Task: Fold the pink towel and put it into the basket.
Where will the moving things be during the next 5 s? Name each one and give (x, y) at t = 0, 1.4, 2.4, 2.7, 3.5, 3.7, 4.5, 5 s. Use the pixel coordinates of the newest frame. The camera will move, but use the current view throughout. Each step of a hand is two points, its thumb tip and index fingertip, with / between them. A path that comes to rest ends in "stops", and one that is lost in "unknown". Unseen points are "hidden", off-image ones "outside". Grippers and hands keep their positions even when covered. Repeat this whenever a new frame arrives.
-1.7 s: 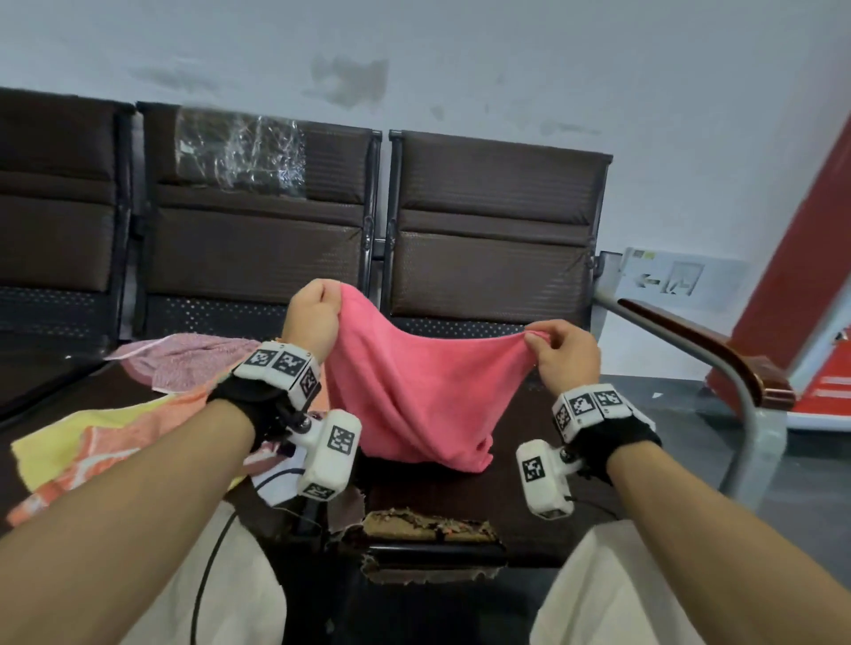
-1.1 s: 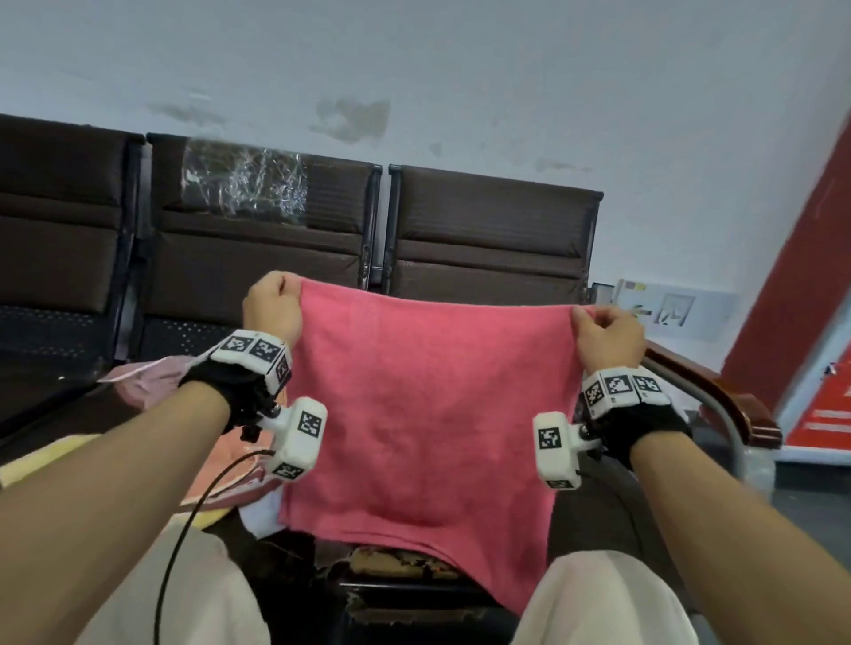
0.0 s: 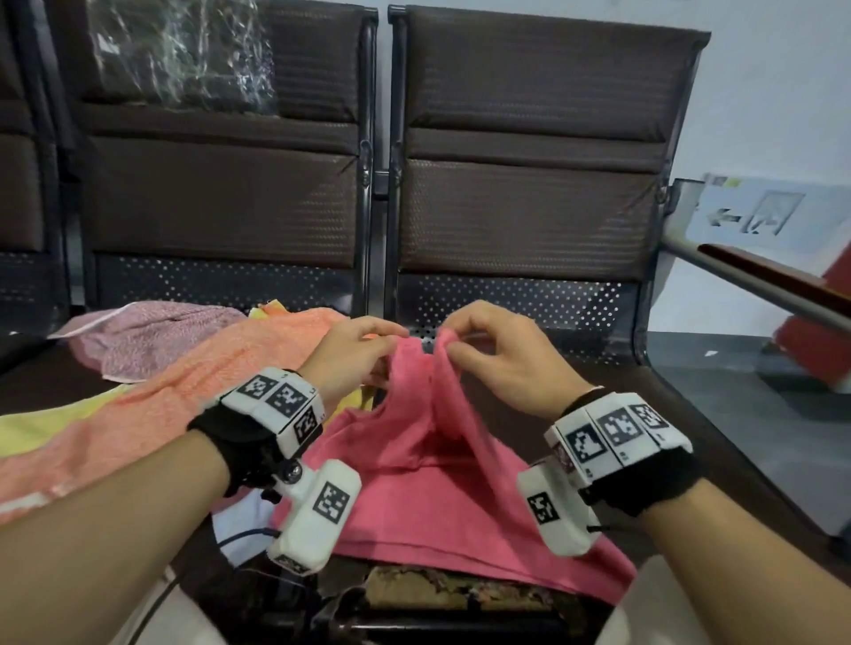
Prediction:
pink towel: (432, 472) (426, 466) (454, 495) (479, 473) (498, 291) (505, 322) (500, 538) (482, 521)
left hand: (401, 339)/(411, 339) (371, 329)/(393, 331) (426, 386)/(425, 363) (405, 311)/(383, 331) (407, 112)/(408, 114) (418, 221)/(424, 223) (417, 438)/(432, 430) (422, 447)/(414, 403)
right hand: (443, 346)/(439, 348) (446, 372)/(482, 411) (545, 379)/(536, 380) (591, 275)/(579, 272) (627, 123)/(640, 159) (649, 232)/(651, 265) (581, 464)/(566, 469) (530, 519)/(528, 499)

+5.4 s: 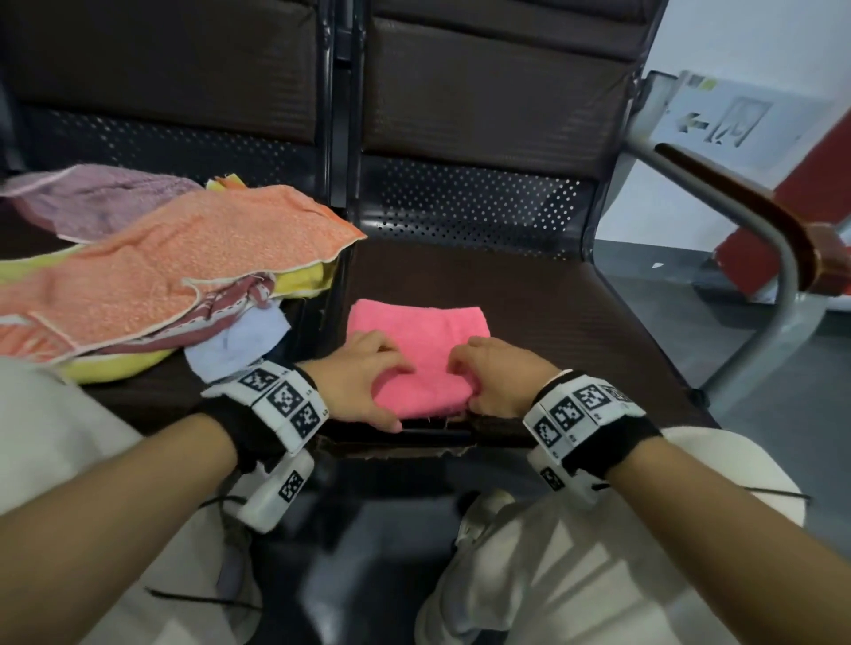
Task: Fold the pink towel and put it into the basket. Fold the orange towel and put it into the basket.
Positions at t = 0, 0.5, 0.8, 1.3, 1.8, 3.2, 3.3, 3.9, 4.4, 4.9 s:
pink towel: (420, 356) (420, 359) (414, 336) (407, 330) (380, 320) outside outside outside outside hidden
left hand: (401, 422)/(414, 366) (367, 349)/(378, 349) (368, 324)/(379, 314) (362, 322)/(370, 312) (416, 330)/(406, 235) (782, 579)/(761, 557) (719, 595)/(706, 575) (676, 622)/(657, 616) (724, 391)/(727, 407) (317, 225)/(330, 233)
right hand: (467, 400)/(450, 369) (470, 397)/(468, 362) (462, 331)/(464, 314) (444, 318)/(478, 336) (421, 303)/(439, 278) outside outside outside (710, 409)/(693, 401) (359, 221)/(355, 225)

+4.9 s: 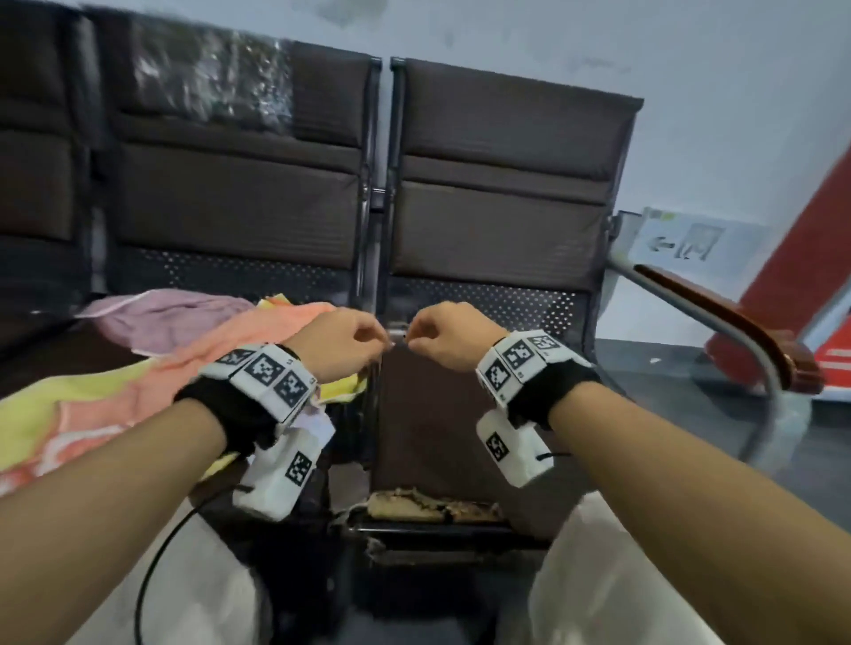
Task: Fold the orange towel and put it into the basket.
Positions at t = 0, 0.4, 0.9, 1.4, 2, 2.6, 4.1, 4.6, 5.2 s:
orange patterned towel: (199, 366) (199, 366) (230, 330) (402, 353) (442, 403) (457, 412) (398, 399) stops
left hand: (378, 347)/(389, 354) (261, 376)/(260, 373) (274, 391)/(248, 361) (361, 331)/(348, 346) (415, 361)/(411, 357) (439, 434)/(439, 419) (368, 382)/(385, 373) (362, 374)/(390, 344) (382, 361)/(375, 334)
right hand: (410, 343)/(405, 345) (307, 379)/(306, 369) (297, 336)/(301, 339) (492, 248)/(490, 250) (465, 359)/(466, 356) (513, 473)/(524, 463) (415, 359)/(421, 362) (403, 407)/(409, 406) (386, 404)/(398, 404)

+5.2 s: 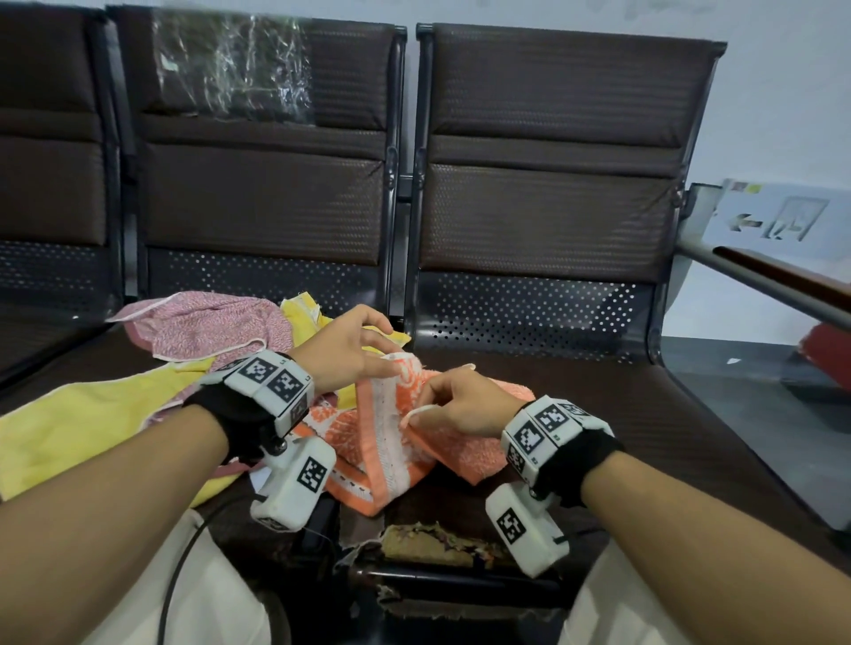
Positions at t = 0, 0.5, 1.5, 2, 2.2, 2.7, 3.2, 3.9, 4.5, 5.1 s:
orange patterned towel: (399, 428) (414, 405) (453, 407) (406, 397) (397, 408) (392, 417) (456, 370) (478, 329) (462, 393) (452, 410)
left hand: (400, 369)/(392, 337) (405, 365)/(398, 364) (444, 309)/(467, 314) (309, 270)/(326, 285) (293, 276)/(308, 290) (278, 291)/(303, 302) (321, 252)/(356, 264) (249, 92)/(276, 121) (383, 271)/(402, 291) (438, 313)/(441, 319)
right hand: (405, 420)/(419, 421) (433, 363)/(444, 366) (445, 313)/(449, 321) (477, 417)/(523, 414) (504, 428)/(534, 415) (516, 412)/(515, 407) (610, 275)/(596, 275) (732, 124)/(719, 147) (548, 318)/(534, 311) (469, 317)/(463, 323)

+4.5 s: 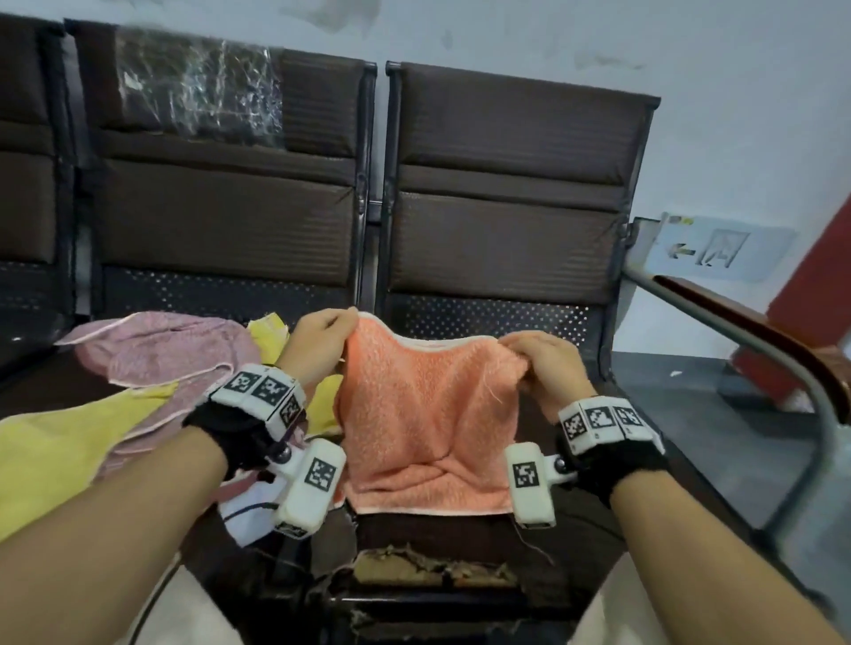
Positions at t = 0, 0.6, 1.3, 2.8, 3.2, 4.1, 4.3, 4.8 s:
orange patterned towel: (429, 419) (421, 437) (425, 449) (469, 371) (464, 421) (493, 537) (490, 594) (475, 524)
left hand: (356, 305)/(373, 324) (407, 346)/(410, 351) (423, 356)/(438, 367) (409, 196)/(379, 205) (389, 234)/(386, 232) (449, 495)/(449, 490) (449, 582)/(439, 580) (436, 449)/(434, 445)
right hand: (506, 348)/(494, 342) (435, 351)/(431, 357) (422, 361)/(434, 368) (534, 161)/(548, 163) (547, 206)/(533, 206) (585, 476)/(580, 466) (563, 544)/(546, 540) (531, 467)/(529, 466)

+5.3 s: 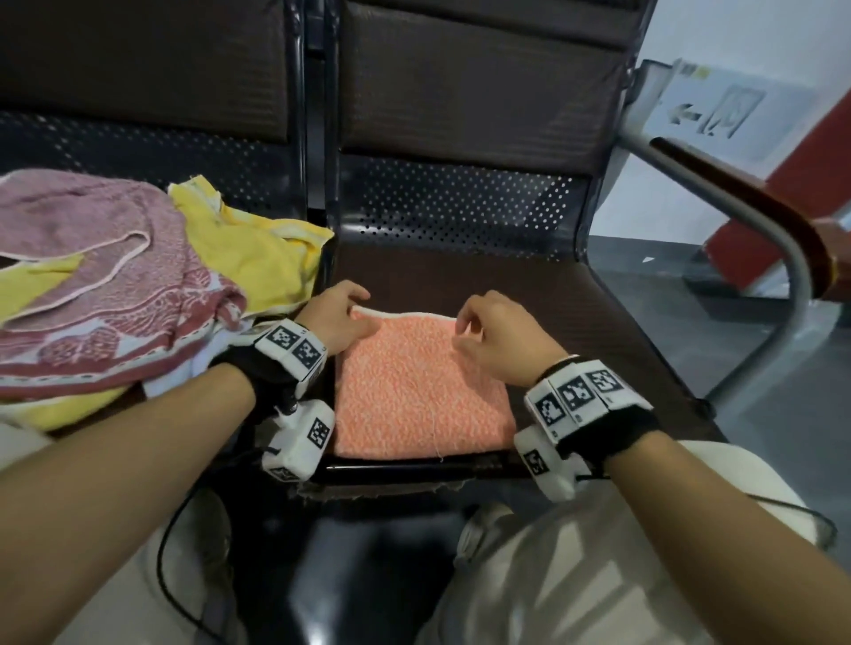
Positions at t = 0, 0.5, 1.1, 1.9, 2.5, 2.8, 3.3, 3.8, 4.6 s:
orange patterned towel: (419, 386) (420, 374) (411, 363) (391, 344) (703, 301) outside outside outside hidden
left hand: (379, 322)/(369, 296) (393, 441)/(400, 382) (356, 339)/(363, 334) (419, 324)/(403, 230) (622, 301)/(634, 273) outside outside outside (633, 312)/(621, 317)
right hand: (457, 341)/(456, 330) (462, 404)/(450, 384) (454, 342)/(466, 333) (419, 297)/(446, 283) outside outside outside outside (669, 327)/(649, 327)

